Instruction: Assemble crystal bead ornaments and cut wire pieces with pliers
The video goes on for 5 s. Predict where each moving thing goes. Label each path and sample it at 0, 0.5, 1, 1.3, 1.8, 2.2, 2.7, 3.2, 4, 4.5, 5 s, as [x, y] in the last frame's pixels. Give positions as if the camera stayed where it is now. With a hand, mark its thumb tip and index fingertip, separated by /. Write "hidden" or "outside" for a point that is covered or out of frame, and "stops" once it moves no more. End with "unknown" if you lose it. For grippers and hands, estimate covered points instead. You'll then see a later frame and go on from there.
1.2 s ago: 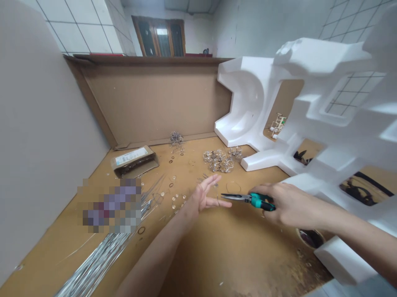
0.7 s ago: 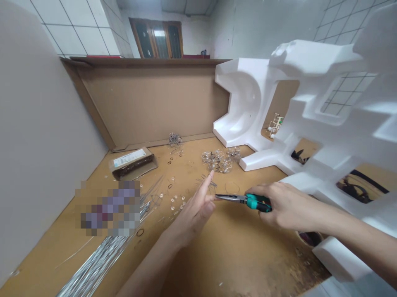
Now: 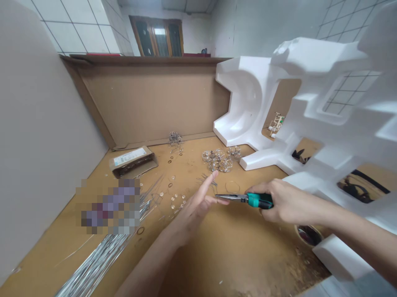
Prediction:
needle-nose pliers with green and black handles: [246, 199] [246, 193] [244, 194] [244, 193] [243, 192] [247, 192] [244, 193] [249, 195] [245, 200] [233, 213] [216, 220]
thin silver wire piece: [213, 196] [214, 186] [214, 184] [214, 183] [214, 183] [212, 184] [212, 185] [214, 191] [213, 196] [195, 190] [207, 185]
left hand: [210, 194]/[214, 172] [214, 197]/[204, 167] [219, 206]/[206, 167] [219, 204]/[206, 167] [219, 202]/[206, 166] [196, 185]/[208, 164] [207, 188]/[210, 167] [193, 182]/[220, 171] [198, 182]/[222, 174] [179, 169]/[195, 170] [203, 183]/[209, 184]
right hand: [269, 211]/[267, 210] [262, 204]/[250, 192] [258, 203]/[251, 193] [259, 203]/[251, 192] [257, 201]/[253, 192] [261, 202]/[256, 194] [258, 203]/[254, 197] [267, 210]/[262, 210] [264, 214]/[260, 212] [244, 225]/[235, 210] [221, 230]/[217, 216]

